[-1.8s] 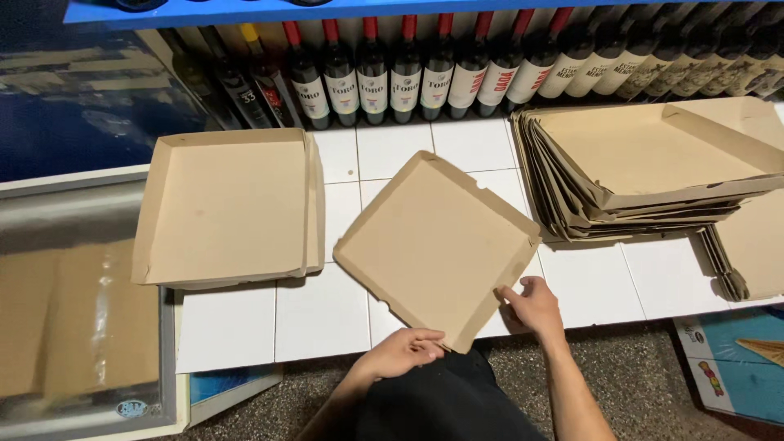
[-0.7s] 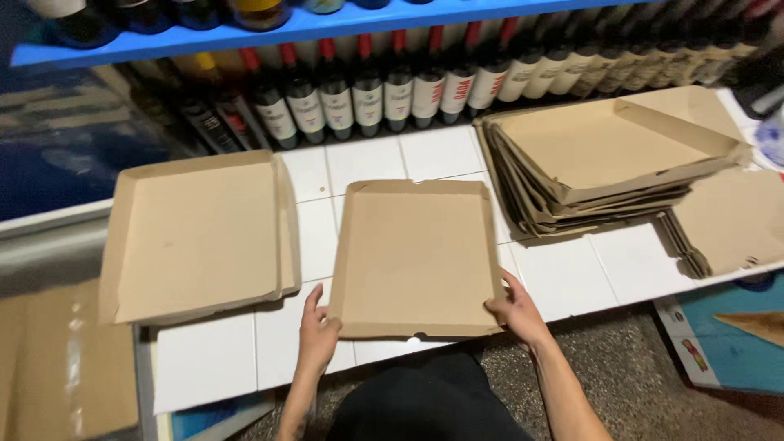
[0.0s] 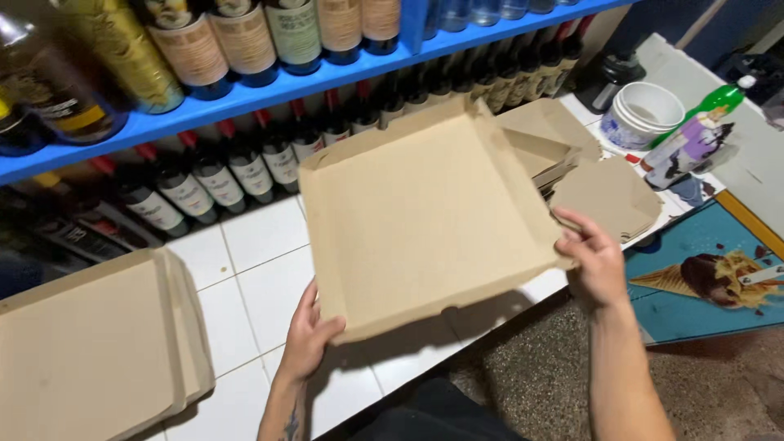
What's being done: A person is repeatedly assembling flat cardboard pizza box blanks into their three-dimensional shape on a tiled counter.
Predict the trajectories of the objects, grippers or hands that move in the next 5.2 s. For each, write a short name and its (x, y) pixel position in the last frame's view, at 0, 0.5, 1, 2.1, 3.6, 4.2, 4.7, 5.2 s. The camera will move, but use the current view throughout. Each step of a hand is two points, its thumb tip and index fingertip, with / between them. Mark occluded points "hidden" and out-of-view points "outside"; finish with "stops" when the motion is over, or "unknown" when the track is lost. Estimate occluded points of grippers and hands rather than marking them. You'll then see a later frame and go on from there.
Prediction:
brown cardboard pizza box half with notches: (429, 218) (466, 178) (450, 174) (462, 176) (452, 173) stops
plain brown cardboard pizza box half: (67, 361) (67, 361) (67, 361) (67, 361) (67, 361) (67, 361) (90, 355) (110, 344)
left hand: (345, 318)/(328, 272) (418, 213)/(394, 189) (414, 197)/(403, 181) (464, 194)/(452, 208) (439, 228)/(421, 202) (319, 314)/(309, 300) outside outside
right hand: (554, 242)/(555, 215) (590, 138)/(584, 132) (568, 163)/(563, 131) (584, 146)/(598, 136) (584, 167)/(593, 154) (439, 312)/(436, 315) (346, 365)/(350, 370) (314, 411)/(320, 414)

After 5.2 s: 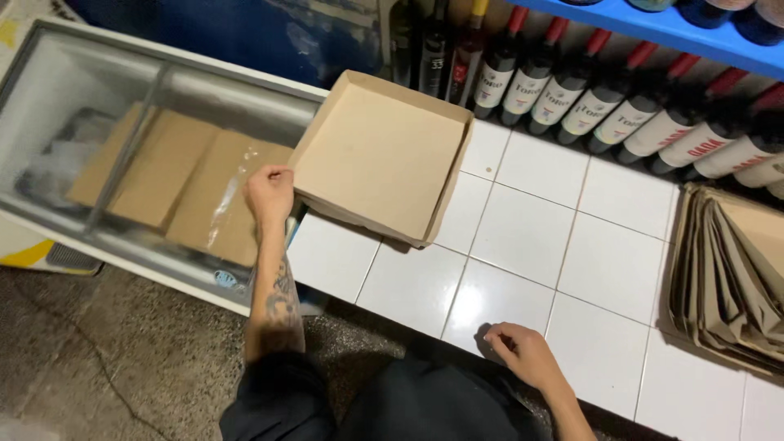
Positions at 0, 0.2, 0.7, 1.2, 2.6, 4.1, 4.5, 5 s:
plain brown cardboard pizza box half: (382, 157) (385, 146) (523, 228) (529, 253) (520, 273) (527, 279) (510, 254) (508, 253)
left hand: (286, 175)/(289, 173) (285, 172)/(289, 170) (435, 239)/(431, 236) (476, 304)/(472, 285) (498, 273)/(508, 271) (472, 306)/(475, 311) (509, 338)/(516, 318) (511, 331)/(532, 339)
right hand: (489, 337)/(486, 343) (499, 333)/(494, 331) (586, 331)/(606, 312) (589, 345)/(604, 334) (595, 353)/(602, 339) (607, 362)/(625, 343) (566, 352)/(577, 339) (556, 351)/(572, 338)

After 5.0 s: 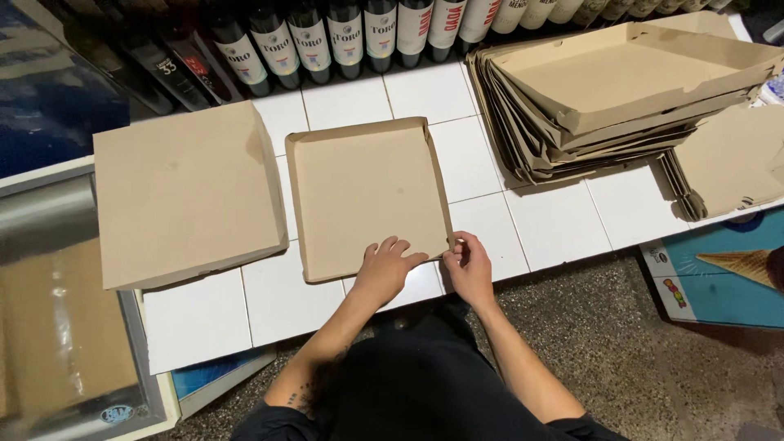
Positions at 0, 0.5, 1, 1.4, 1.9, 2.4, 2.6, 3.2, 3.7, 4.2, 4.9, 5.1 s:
plain brown cardboard pizza box half: (369, 200) (382, 199) (377, 199) (372, 200) (374, 200) (384, 209) (384, 214) (379, 216) (380, 217) (393, 218) (580, 107) (682, 65)
left hand: (402, 266)/(424, 259) (389, 275)/(403, 277) (347, 251)/(346, 240) (405, 274)/(397, 247) (409, 264)/(417, 265) (408, 291)/(404, 282) (406, 297)/(401, 290) (339, 280)/(315, 252) (340, 283)/(315, 252) (313, 283)/(315, 245) (433, 227)/(433, 163) (509, 160)/(516, 128)
right hand: (447, 256)/(453, 237) (467, 247)/(472, 227) (473, 237)/(483, 207) (462, 241)/(463, 235) (452, 256)/(460, 242) (470, 242)/(466, 221) (461, 234)/(466, 211) (456, 228)/(463, 206) (451, 194)/(468, 167) (471, 227)/(469, 215) (736, 126)/(752, 58) outside

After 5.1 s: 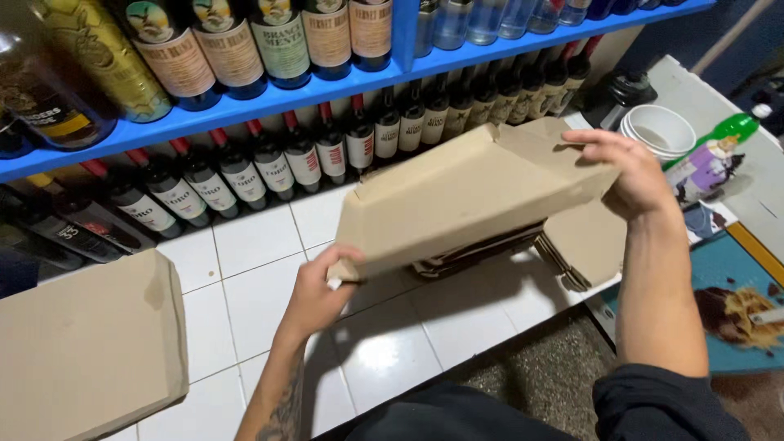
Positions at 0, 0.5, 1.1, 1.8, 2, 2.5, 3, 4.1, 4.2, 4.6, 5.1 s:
plain brown cardboard pizza box half: (472, 196) (510, 146) (484, 176) (450, 177) stops
grease-stained cardboard pizza box half: (74, 355) (74, 355) (74, 355) (74, 355) (74, 355) (74, 355) (89, 352) (27, 347) (25, 335) (219, 315) (272, 324)
left hand: (363, 286)/(362, 258) (423, 209)/(425, 194) (398, 225)/(406, 199) (325, 324)/(321, 303) (262, 355)/(260, 340) outside (49, 430)/outside outside outside (244, 378)/(246, 386) (317, 383)/(329, 381)
right hand: (582, 156)/(567, 139) (591, 101)/(576, 104) (558, 123)/(551, 124) (455, 327)/(447, 329) (412, 356)/(405, 358) (335, 401)/(330, 400) (327, 395)/(333, 401) (320, 384)/(325, 392) (319, 384)/(325, 392) (338, 362)/(336, 369) (365, 366)/(365, 354)

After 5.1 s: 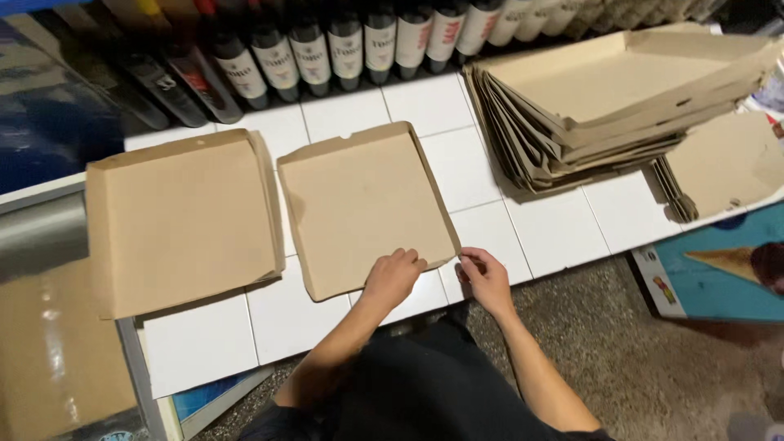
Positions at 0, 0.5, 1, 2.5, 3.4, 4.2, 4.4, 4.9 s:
grease-stained cardboard pizza box half: (365, 209) (364, 212) (366, 212) (373, 206) (389, 214) (382, 202) (383, 218) (376, 190)
left hand: (411, 270)/(421, 270) (438, 269)/(446, 262) (439, 273)/(446, 264) (417, 273)/(415, 271) (391, 294)/(397, 273) (415, 268)/(412, 264) (442, 290)/(439, 264) (353, 268)/(366, 257)
right hand: (462, 260)/(461, 250) (457, 257)/(460, 254) (465, 249)/(465, 246) (456, 267)/(457, 249) (470, 239)/(476, 222) (468, 254)/(468, 241) (454, 260)/(469, 234) (470, 234)/(477, 223)

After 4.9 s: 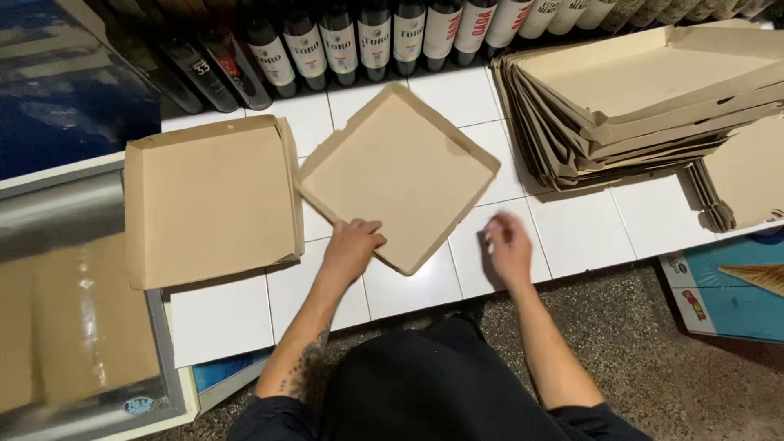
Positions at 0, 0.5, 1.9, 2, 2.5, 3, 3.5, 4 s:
grease-stained cardboard pizza box half: (397, 179) (396, 189) (414, 209) (414, 207) (433, 226) (441, 219) (487, 126) (731, 59)
left hand: (369, 255)/(384, 244) (431, 259)/(433, 256) (357, 276)/(342, 252) (357, 277)/(346, 255) (347, 260)/(313, 229) (343, 196)/(344, 194) (392, 155)/(394, 137) (536, 109)/(518, 67)
right hand: (489, 227)/(497, 216) (462, 251)/(474, 230) (509, 242)/(505, 237) (503, 249)/(501, 240) (527, 254)/(525, 232) (573, 219)/(574, 196) (626, 244)/(656, 173) outside

